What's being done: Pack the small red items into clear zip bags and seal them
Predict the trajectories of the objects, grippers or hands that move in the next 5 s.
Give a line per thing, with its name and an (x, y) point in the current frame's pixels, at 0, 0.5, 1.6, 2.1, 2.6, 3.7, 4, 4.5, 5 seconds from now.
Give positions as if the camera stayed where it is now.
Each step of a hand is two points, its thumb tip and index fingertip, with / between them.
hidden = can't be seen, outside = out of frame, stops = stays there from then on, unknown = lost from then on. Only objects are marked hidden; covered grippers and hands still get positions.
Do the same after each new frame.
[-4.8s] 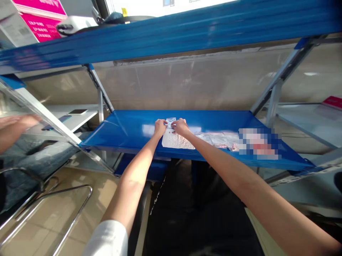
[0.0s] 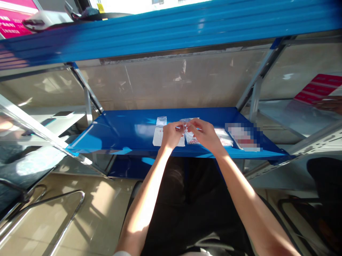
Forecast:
small clear zip bag: (190, 126) (185, 127) (171, 127) (169, 128) (169, 125) (171, 115) (173, 120) (170, 121) (169, 122)
left hand: (186, 127)/(189, 126) (181, 130)/(182, 125) (163, 131)/(168, 125) (163, 133)/(167, 129) (164, 133)/(164, 129) (170, 123)/(171, 123) (170, 121)/(170, 119) (168, 123)/(169, 118) unknown
right hand: (188, 123)/(189, 128) (189, 131)/(192, 131) (175, 123)/(174, 126) (174, 125)/(170, 122) (173, 122)/(171, 121) (176, 115)/(179, 115) (178, 120)/(180, 118) (175, 121)/(174, 122) (176, 123)/(174, 123)

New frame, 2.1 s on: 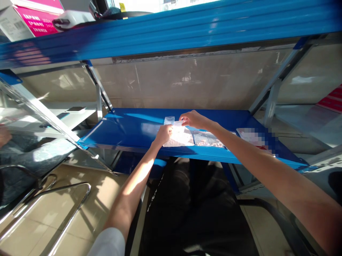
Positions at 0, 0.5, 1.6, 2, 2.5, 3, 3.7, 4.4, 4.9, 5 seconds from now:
small clear zip bag: (178, 128) (178, 126) (181, 115) (184, 120) (179, 121) stops
small clear zip bag: hidden hidden hidden hidden hidden (234, 143) (233, 145) (228, 134) (199, 145) (198, 146)
left hand: (170, 132)/(175, 129) (171, 133)/(172, 129) (179, 123)/(179, 123) (179, 121)/(179, 119) (176, 123)/(177, 118) unknown
right hand: (182, 125)/(179, 123) (182, 122)/(180, 121) (186, 116)/(188, 115) (187, 121)/(190, 119) (183, 122)/(182, 122) (184, 123)/(183, 123) (238, 145)/(234, 145) (230, 138)/(227, 137) (203, 151)/(202, 152) (202, 150)/(201, 151)

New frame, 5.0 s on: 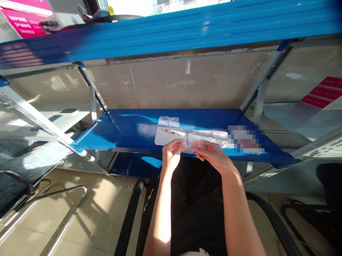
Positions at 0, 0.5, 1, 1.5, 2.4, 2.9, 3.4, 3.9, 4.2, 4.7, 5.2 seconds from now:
small clear zip bag: (191, 144) (188, 142) (188, 143) (191, 148) (190, 148) (189, 146) (191, 144) (181, 143) (183, 145) stops
left hand: (184, 141)/(186, 141) (183, 143)/(183, 145) (187, 144)/(187, 147) (193, 143)/(192, 148) (192, 146)/(191, 149) (188, 145)/(189, 149) (188, 146)/(186, 151) (181, 143)/(175, 141) (181, 143)/(177, 141) (183, 145)/(178, 143) (181, 144)/(180, 142)
right hand: (194, 148)/(194, 149) (197, 141)/(194, 139) (198, 139)/(197, 136) (190, 148)/(190, 147) (190, 150)/(189, 152) (191, 146)/(190, 150) (196, 141)/(196, 144) (195, 136)/(192, 137) (191, 143)/(190, 143) (194, 141)/(193, 143) (193, 147)/(194, 146)

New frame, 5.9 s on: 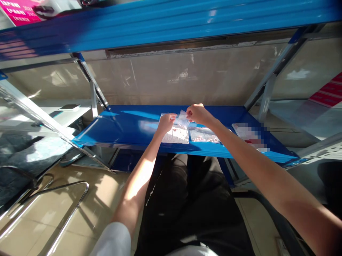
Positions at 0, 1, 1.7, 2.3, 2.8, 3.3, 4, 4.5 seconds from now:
left hand: (174, 120)/(178, 116) (174, 124)/(178, 122) (174, 123)/(177, 123) (173, 122)/(178, 123) (174, 123)/(177, 123) (173, 121)/(175, 119) (178, 117)/(179, 114) (177, 117)/(179, 115)

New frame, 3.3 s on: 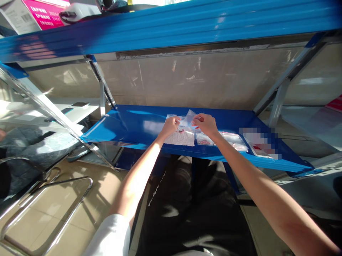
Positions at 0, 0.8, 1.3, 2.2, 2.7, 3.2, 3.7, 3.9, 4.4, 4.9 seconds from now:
small clear zip bag: (188, 119) (191, 119) (195, 120) stops
small clear zip bag: hidden hidden hidden (208, 138) (207, 140) (201, 137) (200, 145) (201, 145) (199, 148) (200, 150)
left hand: (179, 122)/(181, 121) (185, 119)/(186, 116) (183, 119)/(186, 117) (206, 138)/(199, 135) (203, 139)/(203, 139) (198, 141)/(191, 133) (193, 144)/(193, 145) (195, 145)/(194, 146) (201, 145)/(197, 147) (205, 152)/(200, 152)
right hand: (194, 120)/(193, 121) (196, 122)/(198, 122) (200, 123)/(197, 118) (214, 130)/(212, 128) (212, 141)/(212, 140) (205, 143)/(203, 142) (206, 144)/(205, 141) (206, 142)/(206, 137) (199, 145)/(198, 147) (200, 148)/(201, 152)

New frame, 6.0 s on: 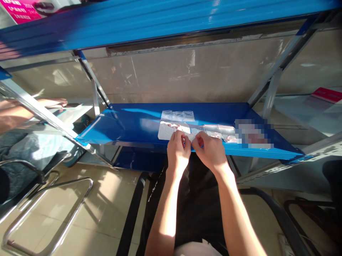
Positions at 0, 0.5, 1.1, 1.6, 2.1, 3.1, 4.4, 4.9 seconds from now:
small clear zip bag: (191, 141) (190, 142) (189, 139) (187, 138) (175, 120) (170, 122) (172, 113) (174, 119)
left hand: (185, 138)/(187, 141) (190, 141)/(194, 140) (183, 139)/(185, 135) (181, 138)/(183, 133) (158, 128)/(160, 123) (163, 125)/(166, 122) (163, 123)/(165, 120) (170, 119)/(171, 119)
right hand: (196, 140)/(198, 144) (194, 137)/(194, 141) (197, 138)/(197, 139) (195, 139)/(196, 141) (176, 119)/(180, 120) (168, 120)/(168, 118) (174, 109)/(174, 111) (178, 116)/(180, 116)

